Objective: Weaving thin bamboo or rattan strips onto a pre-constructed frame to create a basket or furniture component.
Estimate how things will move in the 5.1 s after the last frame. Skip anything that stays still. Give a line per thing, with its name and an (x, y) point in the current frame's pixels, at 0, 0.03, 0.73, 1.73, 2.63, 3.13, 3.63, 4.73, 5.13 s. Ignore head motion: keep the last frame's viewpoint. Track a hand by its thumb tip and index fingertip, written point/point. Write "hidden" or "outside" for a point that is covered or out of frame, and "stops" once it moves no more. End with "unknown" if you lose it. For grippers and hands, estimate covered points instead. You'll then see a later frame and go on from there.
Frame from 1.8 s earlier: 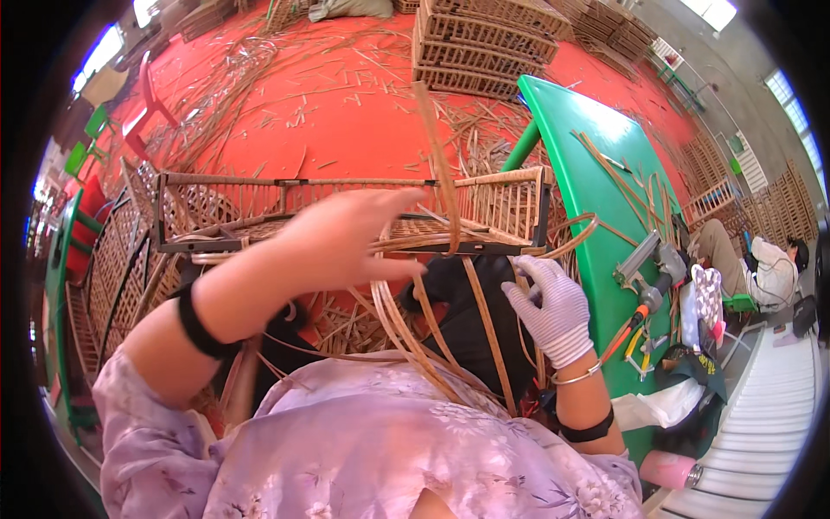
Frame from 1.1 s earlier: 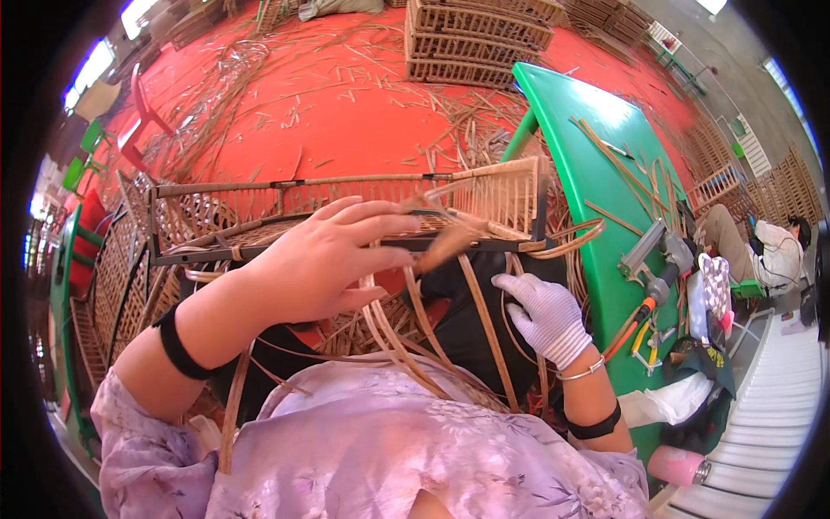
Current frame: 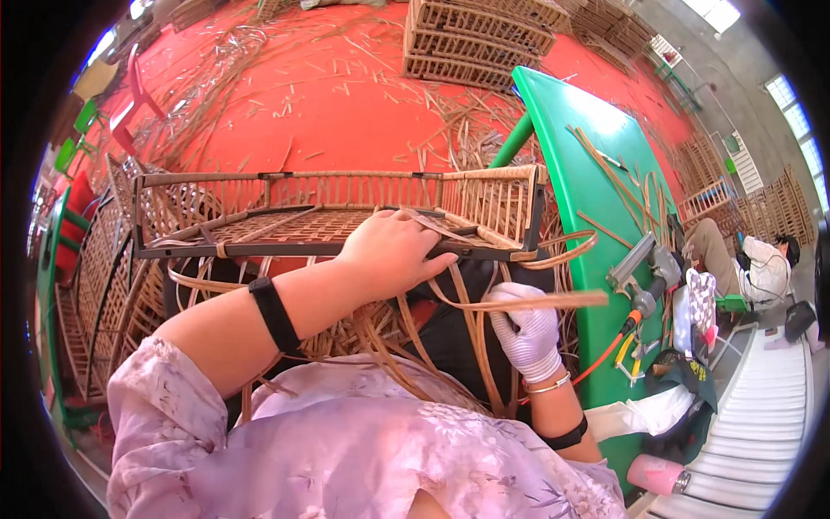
woven rattan basket with black metal frame and loose strip ends: (344, 223) (346, 223) (335, 188) (329, 221) (336, 227) (336, 226) (333, 225) (319, 227) (316, 224)
left hand: (445, 261)/(420, 245) (447, 261)/(422, 243) (436, 215)/(397, 198) (435, 275)/(402, 252) (440, 274)/(401, 258) (440, 272)/(403, 257) (443, 270)/(405, 254) (431, 247)/(396, 247) (430, 245)/(395, 259)
right hand: (499, 303)/(506, 293) (499, 304)/(503, 295) (518, 286)/(521, 266) (488, 287)/(485, 273) (433, 345)/(426, 338) (504, 315)/(504, 276) (532, 255)/(503, 273) (474, 321)/(463, 299) (433, 289)/(430, 286)

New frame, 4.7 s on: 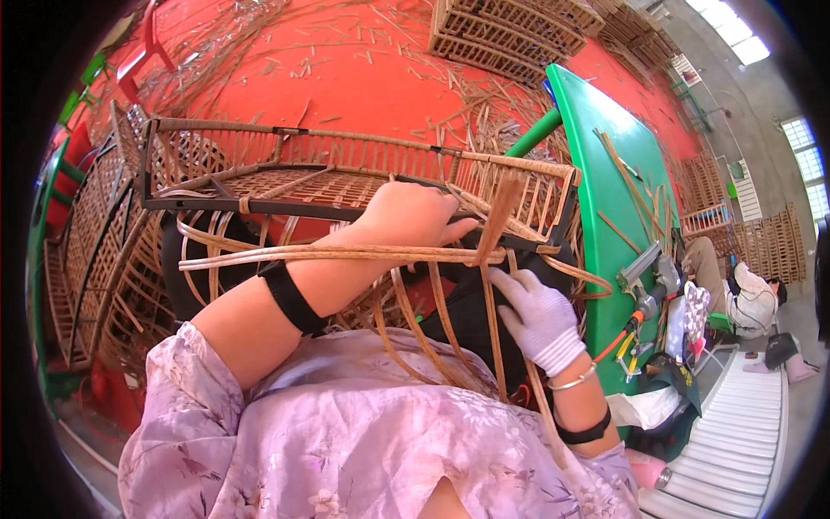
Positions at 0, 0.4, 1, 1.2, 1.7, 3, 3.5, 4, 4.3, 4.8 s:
woven rattan basket with black metal frame and loose strip ends: (362, 189) (357, 187) (355, 185) (353, 188) (347, 181) (341, 183) (343, 180) (341, 177) (344, 173) (346, 170)
left hand: (475, 226)/(435, 222) (473, 224)/(431, 233) (466, 209)/(426, 214) (469, 213)/(430, 220) (428, 195)/(403, 205) (421, 187)/(400, 200) (426, 185)/(403, 205) (426, 186)/(404, 206) (430, 187)/(412, 200) (424, 165)/(402, 184)
right hand: (505, 303)/(497, 280) (477, 268)/(473, 264) (487, 265)/(478, 289) (489, 288)/(478, 322) (463, 278)/(470, 270) (489, 243)/(471, 297) (446, 284)/(429, 246) (457, 248)/(450, 221) (490, 179)/(463, 224) (467, 230)/(468, 292)

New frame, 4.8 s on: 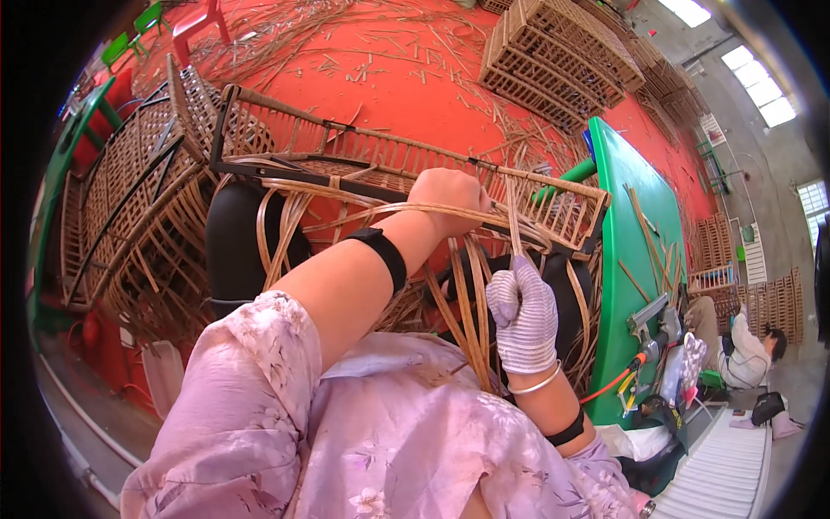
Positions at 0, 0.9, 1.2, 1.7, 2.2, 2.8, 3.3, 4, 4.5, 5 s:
left hand: (483, 193)/(459, 206) (471, 192)/(443, 205) (471, 194)/(446, 208) (473, 191)/(447, 205) (478, 190)/(450, 206) (480, 193)/(454, 209) (484, 194)/(462, 205) (457, 175)/(443, 181) (449, 180)/(428, 197) (441, 184)/(420, 192)
right hand: (522, 257)/(515, 310) (501, 267)/(496, 242) (494, 239)/(493, 229) (518, 228)/(517, 258) (531, 253)/(511, 276) (489, 241)/(485, 224) (516, 231)/(512, 287) (478, 267)/(461, 261) (469, 197)/(461, 212) (482, 233)/(485, 269)

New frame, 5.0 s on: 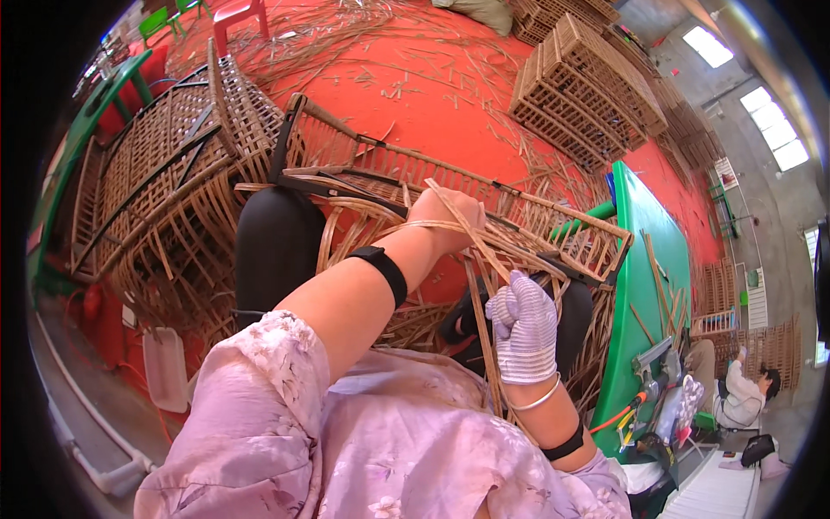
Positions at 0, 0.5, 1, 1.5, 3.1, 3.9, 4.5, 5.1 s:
left hand: (477, 217)/(456, 222) (479, 211)/(455, 225) (479, 211)/(454, 227) (484, 212)/(459, 226) (370, 341)/(376, 316) (377, 269)/(388, 251) (414, 276)/(439, 263) (485, 242)/(466, 263)
right hand: (519, 271)/(519, 305) (500, 284)/(492, 312) (534, 305)/(519, 295) (479, 278)/(481, 255) (487, 302)/(488, 281) (494, 224)/(497, 236) (471, 245)/(486, 239) (469, 247)/(489, 241)

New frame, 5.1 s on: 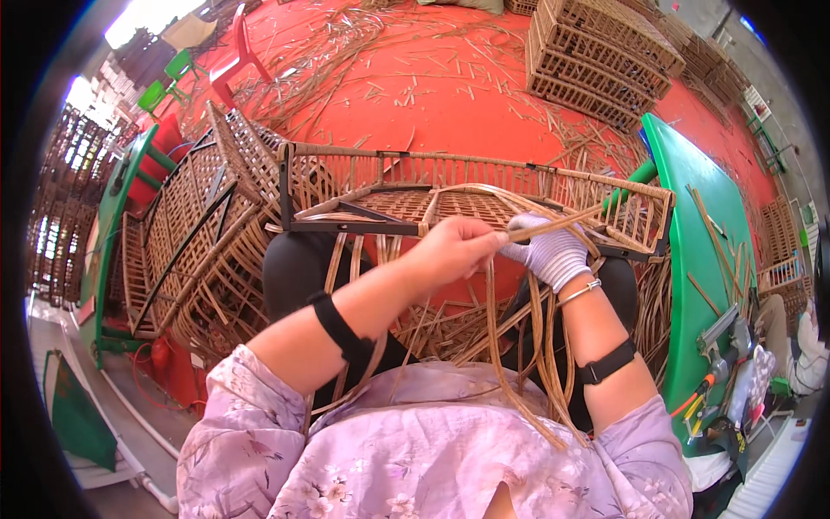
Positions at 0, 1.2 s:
left hand: (501, 241)/(486, 267) (416, 290)/(433, 267)

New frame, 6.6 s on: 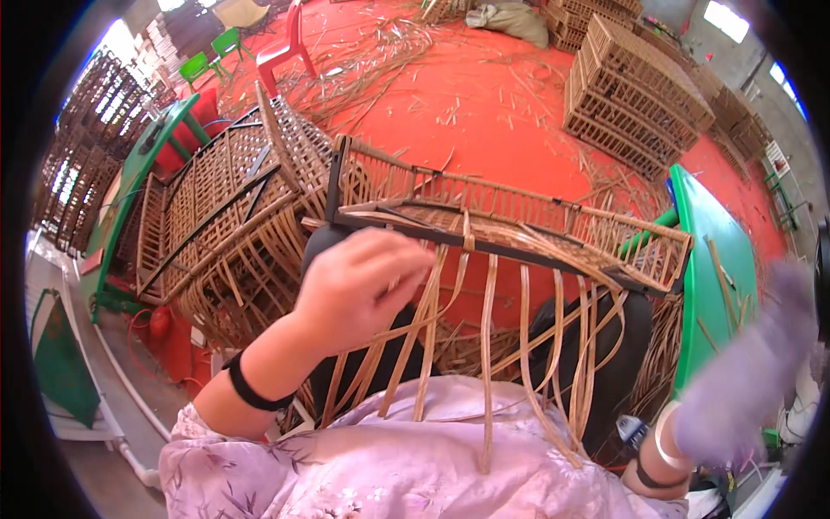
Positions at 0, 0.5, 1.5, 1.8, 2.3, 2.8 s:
left hand: (415, 276)/(426, 258) (416, 281)/(427, 264) (479, 224)/(481, 256) (459, 229)/(461, 264) (487, 252)/(484, 282) (474, 276)/(462, 309)
right hand: (716, 378)/(741, 255) (569, 278)/(579, 243) (515, 255)/(516, 232) (480, 262)/(500, 239) (482, 262)/(504, 244) (478, 264)/(509, 248)

